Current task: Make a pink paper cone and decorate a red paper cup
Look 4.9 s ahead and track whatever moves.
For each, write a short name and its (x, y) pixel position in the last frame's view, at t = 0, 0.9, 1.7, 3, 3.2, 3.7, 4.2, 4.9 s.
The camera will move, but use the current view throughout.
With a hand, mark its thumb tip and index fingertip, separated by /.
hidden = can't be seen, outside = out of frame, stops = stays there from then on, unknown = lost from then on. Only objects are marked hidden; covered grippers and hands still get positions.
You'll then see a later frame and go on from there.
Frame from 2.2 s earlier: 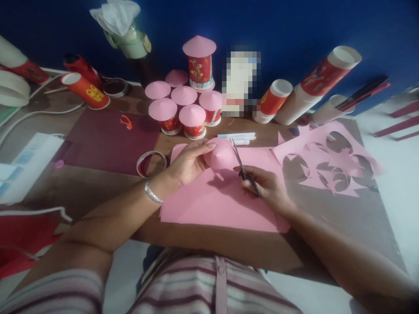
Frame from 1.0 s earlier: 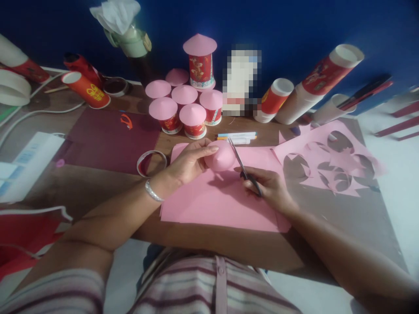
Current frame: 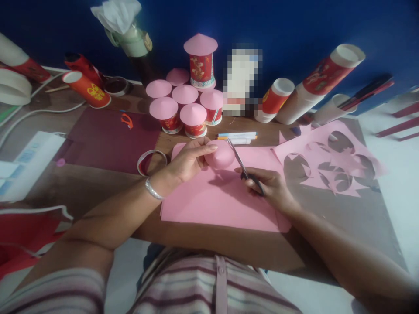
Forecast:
left hand: (220, 146)/(208, 150) (219, 145)/(207, 149) (219, 145)/(207, 149) (215, 139)/(219, 139) (216, 140)/(219, 139) (216, 141)/(217, 143) stops

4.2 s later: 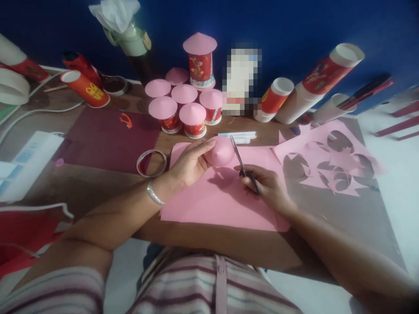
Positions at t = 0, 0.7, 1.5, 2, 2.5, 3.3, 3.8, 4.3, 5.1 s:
pink paper cone: (221, 151) (221, 151) (219, 150) (223, 152) (210, 153) (206, 161) (207, 163) (207, 161) (201, 157)
black-handled scissors: (244, 169) (244, 169) (254, 163) (270, 165) (274, 165) (273, 170) stops
left hand: (215, 140)/(215, 143) (214, 140)/(214, 143) (212, 138)/(214, 139) (218, 144)/(215, 147) (207, 146)/(204, 140) (206, 163)/(205, 148) (209, 163)/(207, 148) (202, 158)/(202, 149) (191, 156)/(192, 146)
right hand: (239, 177)/(234, 170) (238, 177)/(234, 170) (254, 169)/(251, 158) (278, 170)/(271, 163) (281, 169)/(276, 158) (211, 164)/(213, 147) (212, 165)/(213, 148) (213, 163)/(215, 149) (217, 157)/(215, 153)

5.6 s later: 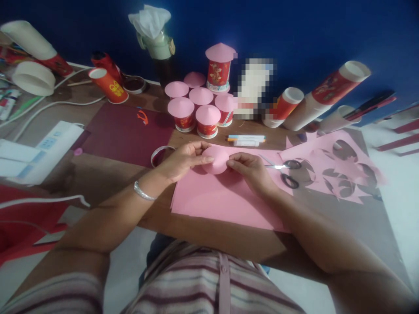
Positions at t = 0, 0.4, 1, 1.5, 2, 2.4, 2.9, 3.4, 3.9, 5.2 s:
pink paper cone: (215, 160) (215, 155) (223, 157) (224, 157) (224, 159) (198, 151) (190, 148) (181, 145) stops
black-handled scissors: (283, 170) (279, 166) (280, 169) (289, 170) (252, 168) (273, 160) (295, 163) (295, 165) (314, 167) (314, 167)
left hand: (215, 159)/(213, 151) (214, 150)/(213, 149) (223, 152)/(219, 152) (224, 153)/(216, 154) (224, 153)/(217, 155) (203, 142)/(199, 138) (189, 137)/(187, 132) (175, 134)/(174, 131) (229, 160)/(235, 160) (268, 146)/(271, 129)
right hand: (225, 162)/(226, 164) (279, 162)/(275, 156) (294, 177)/(284, 165) (296, 176)/(289, 167) (246, 176)/(241, 164) (279, 169)/(275, 158) (301, 170)/(297, 163) (302, 167)/(300, 165) (256, 149)/(252, 141) (280, 99)/(277, 93)

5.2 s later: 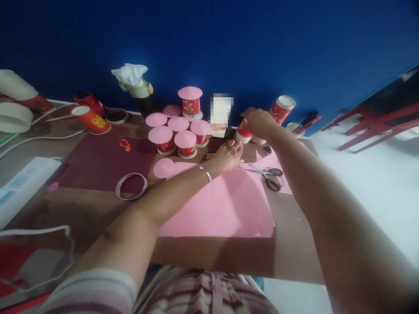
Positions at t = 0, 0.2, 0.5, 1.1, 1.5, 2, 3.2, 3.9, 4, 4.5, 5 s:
red paper cup with gold emblem: (245, 128) (245, 128) (246, 127) (253, 134) (204, 160) (197, 160) (212, 173) (211, 173) (213, 175) (213, 180) (213, 180)
white marker with blue cap: (221, 155) (221, 155) (221, 155) (221, 155) (221, 155) (221, 155) (221, 155) (225, 149) (228, 146) (215, 157) (218, 161)
left hand: (241, 160)/(242, 145) (242, 159)/(242, 145) (244, 159)/(241, 145) (227, 161)/(226, 152) (209, 164)/(210, 156) (193, 156)/(203, 154) (214, 185)/(215, 160) (214, 183)/(215, 162) (216, 187)/(216, 162) (203, 160)/(202, 154) (208, 166)/(206, 162)
right hand: (244, 122)/(242, 117) (245, 121)/(242, 116) (244, 122)/(242, 115) (251, 134)/(254, 116) (232, 149)/(229, 147) (224, 164)/(221, 162) (236, 153)/(229, 152) (235, 152)/(231, 149) (237, 150)/(233, 149) (228, 159)/(225, 164) (224, 159)/(220, 160)

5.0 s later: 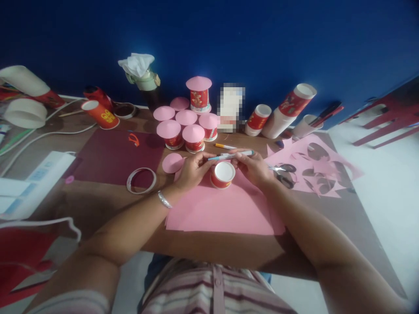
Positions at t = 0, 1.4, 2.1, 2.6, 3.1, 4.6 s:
red paper cup with gold emblem: (223, 175) (223, 175) (219, 159) (222, 162) (220, 154) (221, 159)
white marker with blue cap: (230, 156) (243, 143) (244, 145) (238, 144) (237, 146) (233, 143)
left hand: (217, 161)/(215, 157) (209, 174)/(220, 158) (222, 155)/(227, 150) (223, 169)/(230, 156) (216, 158)/(224, 149) (220, 163)/(225, 155)
right hand: (235, 154)/(230, 155) (238, 154)/(232, 150) (222, 173)/(231, 153) (235, 167)/(231, 156) (229, 170)/(233, 159) (245, 152)/(245, 156)

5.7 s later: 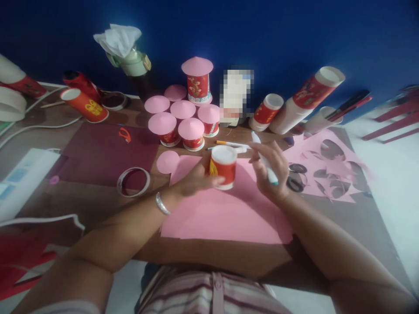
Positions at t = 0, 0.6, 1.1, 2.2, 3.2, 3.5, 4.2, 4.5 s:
red paper cup with gold emblem: (223, 167) (230, 183) stops
white marker with blue cap: (264, 159) (259, 149) (249, 149) (241, 157) (239, 160) stops
white marker with yellow cap: (232, 144) (232, 144) (232, 144) (232, 144) (235, 145) (238, 141) (249, 150) (264, 135)
left hand: (227, 180)/(231, 159) (209, 155)/(215, 147) (216, 150)/(212, 147) (219, 156)/(216, 157) (219, 155)/(215, 154) (222, 154)/(217, 155) (231, 157)/(226, 154) (231, 155)/(224, 154)
right hand: (254, 164)/(248, 144) (248, 146)/(255, 148) (250, 146)/(253, 151) (239, 156)/(238, 156) (247, 147)/(240, 144) (249, 144)/(248, 144) (253, 147)/(248, 148) (282, 124)/(272, 132)

